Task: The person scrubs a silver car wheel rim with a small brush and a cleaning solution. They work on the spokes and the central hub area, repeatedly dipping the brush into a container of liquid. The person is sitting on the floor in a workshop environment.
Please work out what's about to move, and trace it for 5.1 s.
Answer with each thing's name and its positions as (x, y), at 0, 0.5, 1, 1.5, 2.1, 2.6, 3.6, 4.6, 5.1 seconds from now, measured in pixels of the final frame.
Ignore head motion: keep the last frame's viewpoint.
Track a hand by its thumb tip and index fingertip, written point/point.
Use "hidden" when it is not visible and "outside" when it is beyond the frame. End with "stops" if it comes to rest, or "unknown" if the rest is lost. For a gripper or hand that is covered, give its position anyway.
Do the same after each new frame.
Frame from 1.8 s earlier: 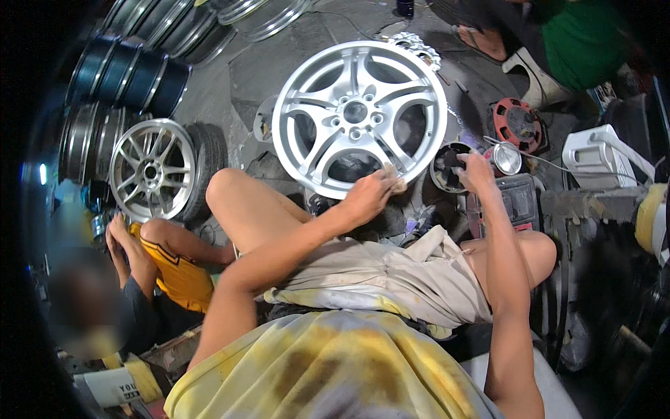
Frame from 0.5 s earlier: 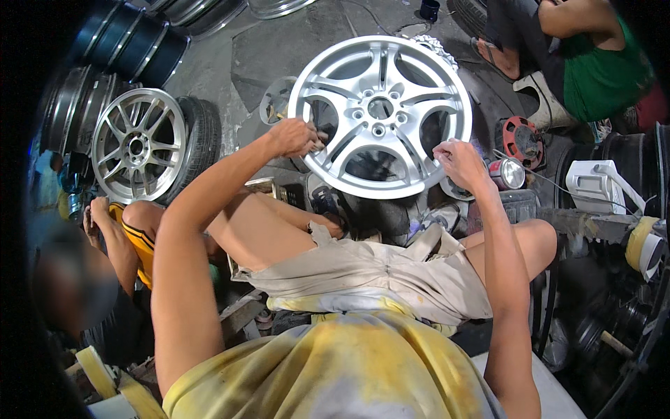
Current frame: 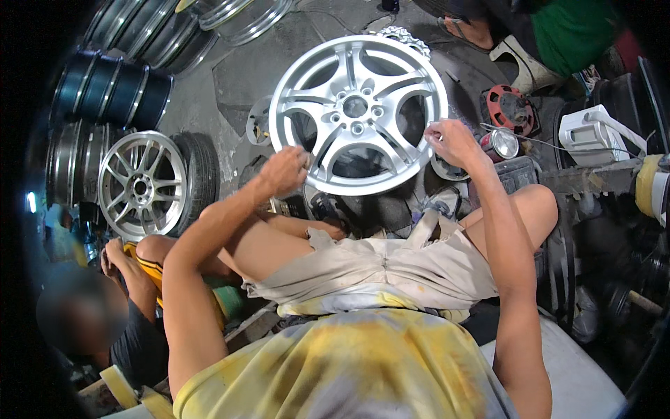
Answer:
silver five-spoke wheel rim: (357, 111) (358, 113) (359, 112) (362, 112) (358, 112) (363, 113) (361, 112) (356, 115) (344, 120)
small beige rag: (308, 160) (386, 170) (341, 176) (334, 161) (378, 166) (370, 128) (431, 133) (457, 91) (411, 154)
left hand: (307, 171)/(304, 163) (382, 179)/(378, 175) (343, 184)/(338, 183) (336, 166)/(332, 152) (383, 170)/(377, 164) (364, 131)/(363, 123) (373, 112)/(373, 107) (318, 115)/(309, 140) (326, 105)/(316, 109)
right hand: (429, 137)/(430, 134) (422, 137)/(424, 133) (433, 138)/(433, 135) (441, 135)/(441, 132) (443, 133)/(444, 132) (450, 135)/(451, 134) (434, 141)/(433, 134) (442, 94)/(447, 94) (409, 177)/(400, 170)

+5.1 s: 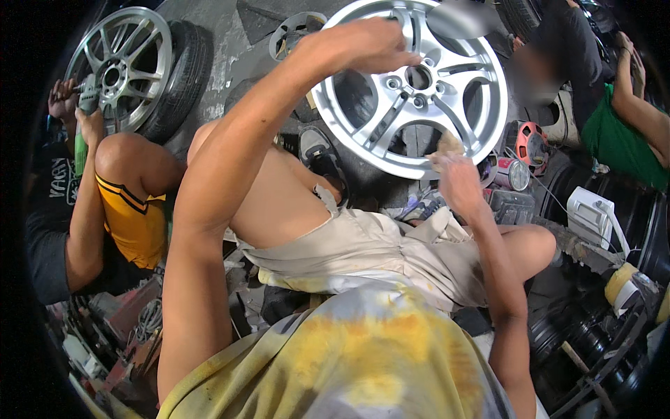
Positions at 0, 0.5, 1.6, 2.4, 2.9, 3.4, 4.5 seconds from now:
silver five-spoke wheel rim: (414, 86) (383, 87) (360, 94) (372, 99) (313, 82) (316, 70) (315, 62)
small beige rag: (448, 149) (439, 150) (449, 69) (384, 101) (342, 126) (372, 127) (422, 51)
left hand: (415, 64)/(389, 58) (406, 47)/(382, 42) (366, 36)/(358, 32) (356, 39)/(361, 29) (308, 40)/(304, 22) (311, 26)/(304, 4) (267, 22)/(259, 35)
right hand: (437, 169)/(430, 158) (446, 152)/(448, 142) (444, 71)/(454, 72) (364, 68)/(349, 55) (340, 131)/(345, 129) (386, 108)/(387, 114) (432, 43)/(423, 48)

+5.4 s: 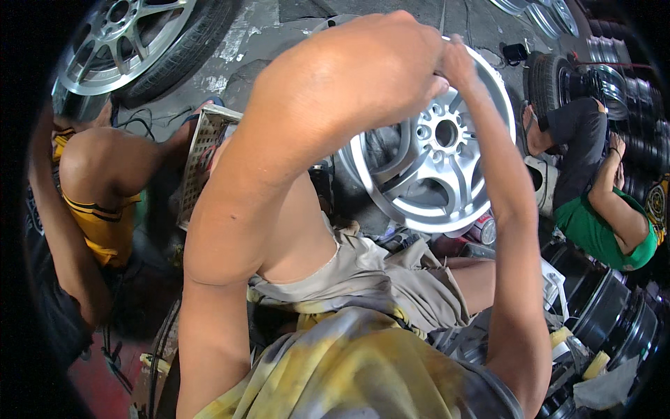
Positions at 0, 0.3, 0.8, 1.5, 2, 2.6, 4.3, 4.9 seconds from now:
silver five-spoke wheel rim: (434, 139) (425, 138) (424, 139) (425, 135) (422, 137) (418, 142) (405, 154) (406, 147)
small beige rag: hidden hidden hidden (474, 97) (467, 71) (462, 59) (453, 108) (461, 107)
left hand: (428, 86)/(408, 66) (415, 81)/(403, 61) (434, 86)/(408, 72) (436, 88)/(412, 66) (427, 78)/(407, 58) (435, 85)/(406, 71) (418, 94)/(402, 79) (401, 98)/(409, 69)
right hand: (427, 57)/(426, 50) (428, 84)/(430, 77) (443, 67)/(441, 59) (487, 93)/(483, 92) (461, 69)/(466, 69) (472, 71)/(467, 64) (451, 125)/(453, 117) (461, 87)/(465, 75)

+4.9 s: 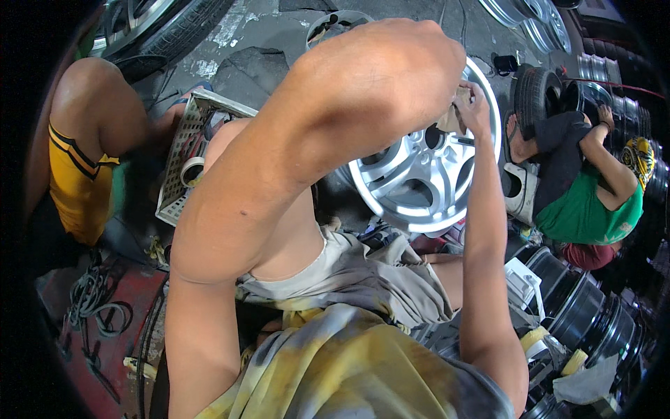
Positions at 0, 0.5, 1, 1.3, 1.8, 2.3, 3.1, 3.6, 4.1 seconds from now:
silver five-spoke wheel rim: (425, 147) (435, 151) (440, 157) (438, 157) (428, 166) (427, 167) (432, 171) (435, 169) (430, 156)
small beige rag: (454, 113) (459, 111) (488, 144) (488, 146) (472, 144) (472, 140) (437, 153) (444, 200) (421, 143)
left hand: (426, 99)/(439, 73) (462, 110)/(437, 93) (463, 120)/(439, 99) (459, 126)/(436, 103) (460, 134)/(439, 114) (461, 141)/(447, 113) (461, 135)/(452, 124) (460, 135)/(447, 117) (456, 122)/(448, 106)
right hand: (458, 93)/(462, 83) (445, 115)/(448, 98) (480, 150)/(482, 147) (486, 147)/(489, 144) (470, 143)/(474, 144) (480, 149)/(470, 145) (442, 157)/(438, 165) (448, 202)/(445, 207) (420, 162)/(421, 156)

